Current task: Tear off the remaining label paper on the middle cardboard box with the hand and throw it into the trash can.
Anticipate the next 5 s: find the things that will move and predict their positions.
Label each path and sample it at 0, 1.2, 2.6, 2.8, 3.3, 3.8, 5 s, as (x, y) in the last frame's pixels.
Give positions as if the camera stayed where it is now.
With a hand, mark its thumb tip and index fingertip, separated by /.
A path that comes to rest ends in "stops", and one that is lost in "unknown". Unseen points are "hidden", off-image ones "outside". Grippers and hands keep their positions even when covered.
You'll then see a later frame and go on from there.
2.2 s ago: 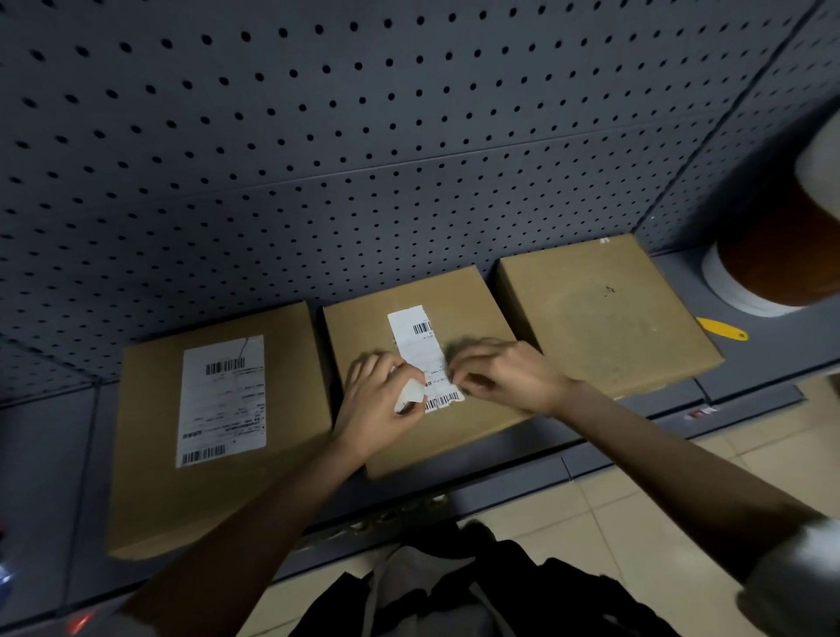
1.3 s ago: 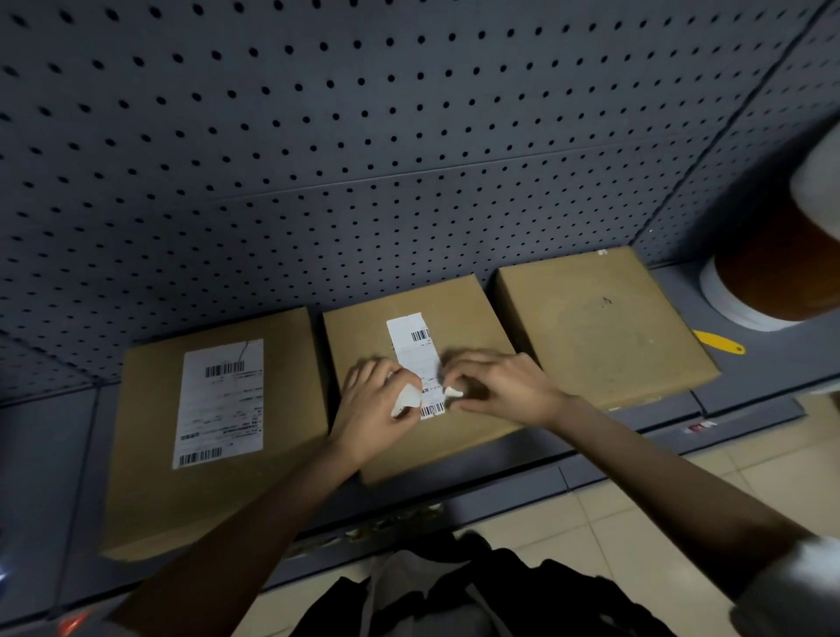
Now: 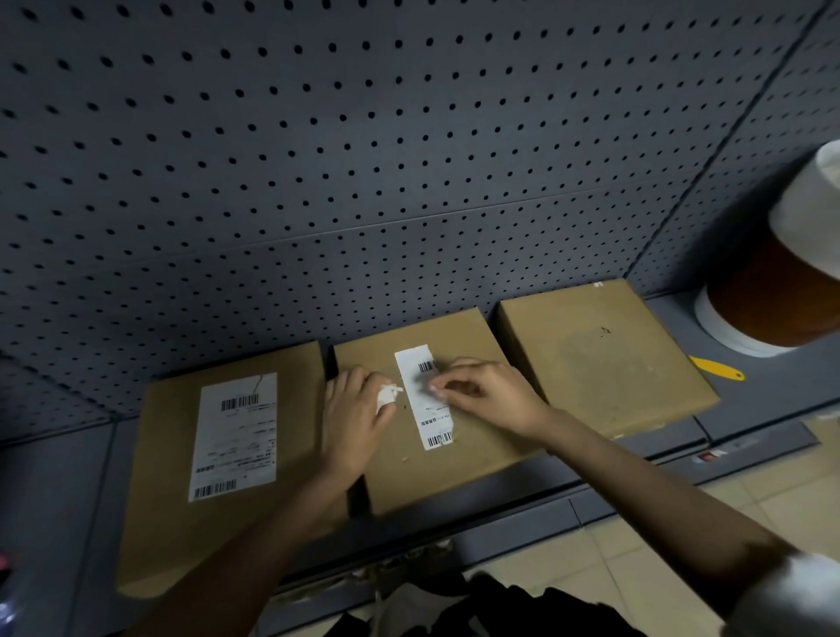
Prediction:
torn white label scraps: (387, 395) (389, 400) (390, 398) (390, 398) (401, 406) (402, 405) (391, 398)
left hand: (388, 400)/(384, 390) (390, 407)/(384, 393) (390, 408)/(382, 390) (389, 407)/(381, 391) (406, 410)/(397, 395) (412, 407)/(398, 395) (391, 408)/(383, 388)
right hand: (437, 397)/(429, 387) (436, 375)/(431, 368) (406, 360)/(398, 352) (409, 362)/(406, 361) (430, 448)/(419, 411) (428, 447)/(417, 411) (411, 378)/(403, 368)

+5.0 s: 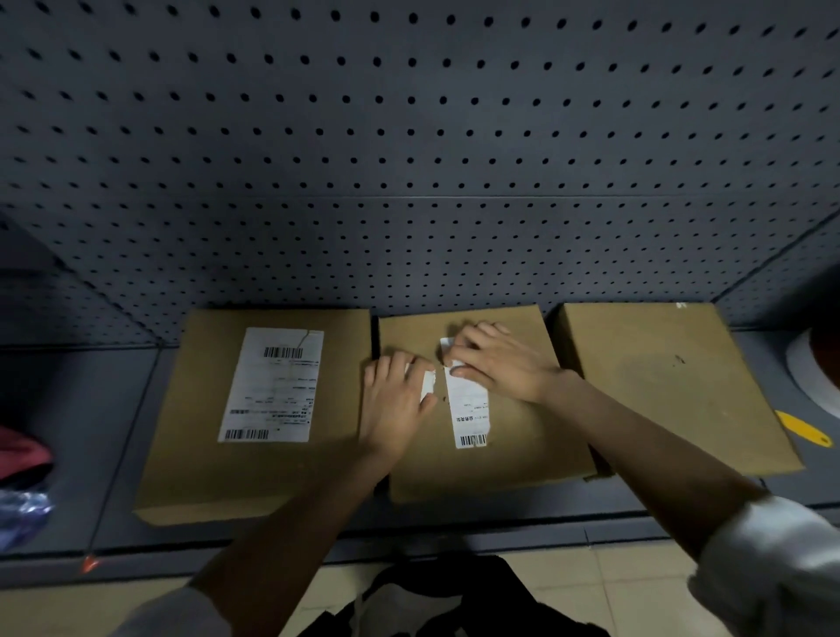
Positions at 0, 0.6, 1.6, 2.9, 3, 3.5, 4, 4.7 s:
torn white label scraps: (428, 384) (427, 378) (427, 377) (436, 381) (437, 379) (517, 377) (441, 377) (445, 398)
left hand: (426, 394)/(422, 372) (429, 385)/(422, 370) (431, 390)/(419, 368) (433, 408)/(427, 381) (435, 409)/(427, 383) (535, 380)/(524, 357) (441, 381)/(441, 370) (445, 390)/(424, 378)
right hand: (454, 368)/(447, 355) (455, 371)/(446, 360) (456, 366)/(446, 356) (587, 461)/(585, 472) (603, 450)/(603, 460) (541, 366)/(529, 363) (535, 355)/(516, 341) (461, 368)/(469, 344)

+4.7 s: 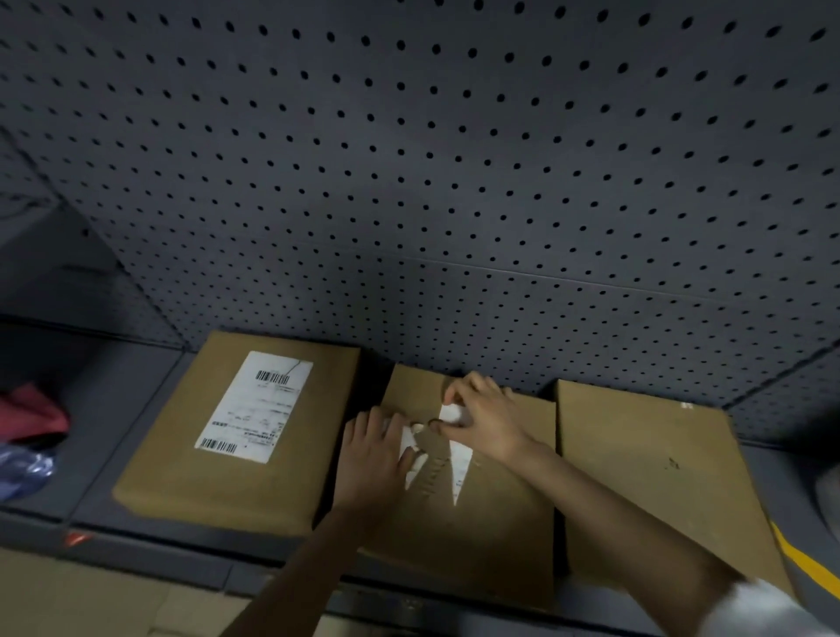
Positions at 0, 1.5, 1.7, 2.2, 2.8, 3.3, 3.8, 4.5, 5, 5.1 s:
torn white label scraps: (411, 450) (418, 479) (419, 456) stops
left hand: (411, 442)/(396, 426) (419, 473)/(414, 458) (417, 449)/(415, 439) (422, 453)/(416, 433) (421, 451)/(415, 431) (415, 447)/(411, 426) stops
right hand: (434, 423)/(448, 402) (462, 431)/(474, 400) (460, 427)/(469, 402) (458, 425)/(464, 402) (429, 428)/(446, 400) (441, 476)/(446, 428) (455, 508)/(458, 459) (453, 501)/(457, 460) (461, 464)/(480, 424) (462, 467)/(477, 429)

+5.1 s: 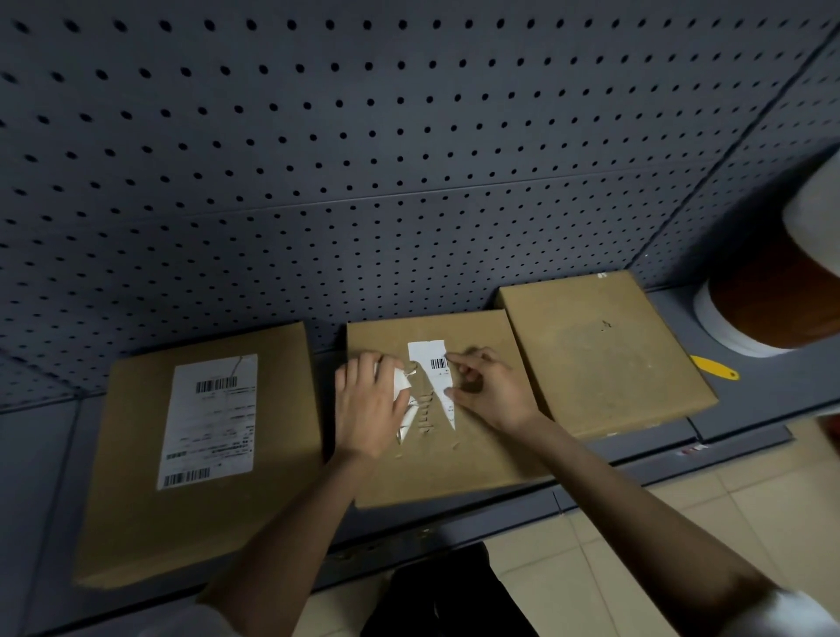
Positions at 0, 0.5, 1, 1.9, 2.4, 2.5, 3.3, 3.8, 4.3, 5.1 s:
torn white label scraps: (404, 398) (406, 398) (406, 399) (404, 394) (430, 363) (435, 359) (542, 303) outside outside outside
left hand: (398, 388)/(391, 370) (400, 391)/(393, 373) (401, 393)/(397, 372) (393, 404)/(398, 347) (441, 364)/(428, 349) (443, 362)/(434, 348) (566, 311)/(559, 292) outside outside outside
right hand: (446, 393)/(447, 355) (452, 391)/(449, 344) (440, 365)/(439, 340) (444, 377)/(437, 352) (441, 367)/(438, 352) (445, 349)/(445, 346) (557, 306)/(562, 293) outside outside outside

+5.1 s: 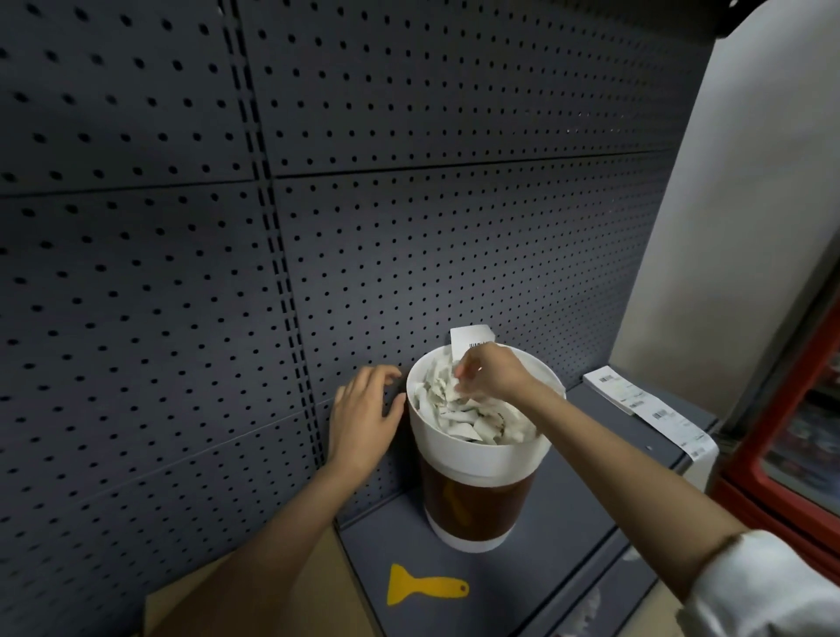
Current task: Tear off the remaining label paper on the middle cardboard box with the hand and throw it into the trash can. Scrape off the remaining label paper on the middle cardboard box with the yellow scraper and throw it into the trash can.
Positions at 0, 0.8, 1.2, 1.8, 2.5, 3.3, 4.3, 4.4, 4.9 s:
torn white label scraps: (457, 385) (450, 383) (462, 384) (442, 351) (462, 365) (462, 365) hidden hidden hidden
yellow plastic scraper: (425, 586) (425, 586) (425, 586) (425, 586) (425, 586) (413, 584) (79, 592) outside outside
left hand: (402, 394)/(396, 376) (365, 467)/(360, 452) (412, 417)/(410, 394) (369, 416)/(371, 400) (333, 490)/(335, 473) (358, 588)/(356, 574) outside outside outside
right hand: (462, 389)/(458, 382) (451, 384)/(454, 366) (466, 376)/(453, 376) (454, 328)/(457, 348) (369, 443)/(371, 440) (417, 601)/(424, 574) (84, 604)/(99, 566) outside/(39, 618) outside

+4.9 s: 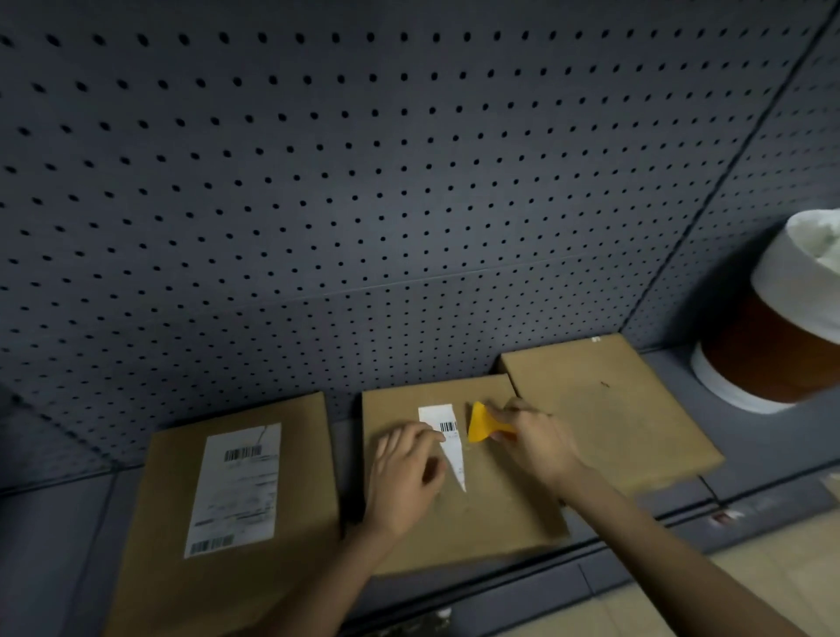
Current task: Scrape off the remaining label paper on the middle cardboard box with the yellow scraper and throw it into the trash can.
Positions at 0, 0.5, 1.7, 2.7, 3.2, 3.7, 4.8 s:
yellow plastic scraper: (488, 423) (484, 428) (462, 425) (489, 429) (488, 427) stops
left hand: (440, 460)/(440, 443) (462, 471)/(448, 438) (457, 466)/(440, 431) (452, 441)/(456, 443) (453, 441)/(461, 438) (453, 434)/(465, 436) (443, 428)/(432, 432)
right hand: (493, 429)/(485, 400) (490, 435)/(483, 411) (463, 438)/(465, 419) (495, 440)/(494, 414) (495, 438)/(493, 410) (494, 440)/(494, 412) (493, 432)/(496, 404)

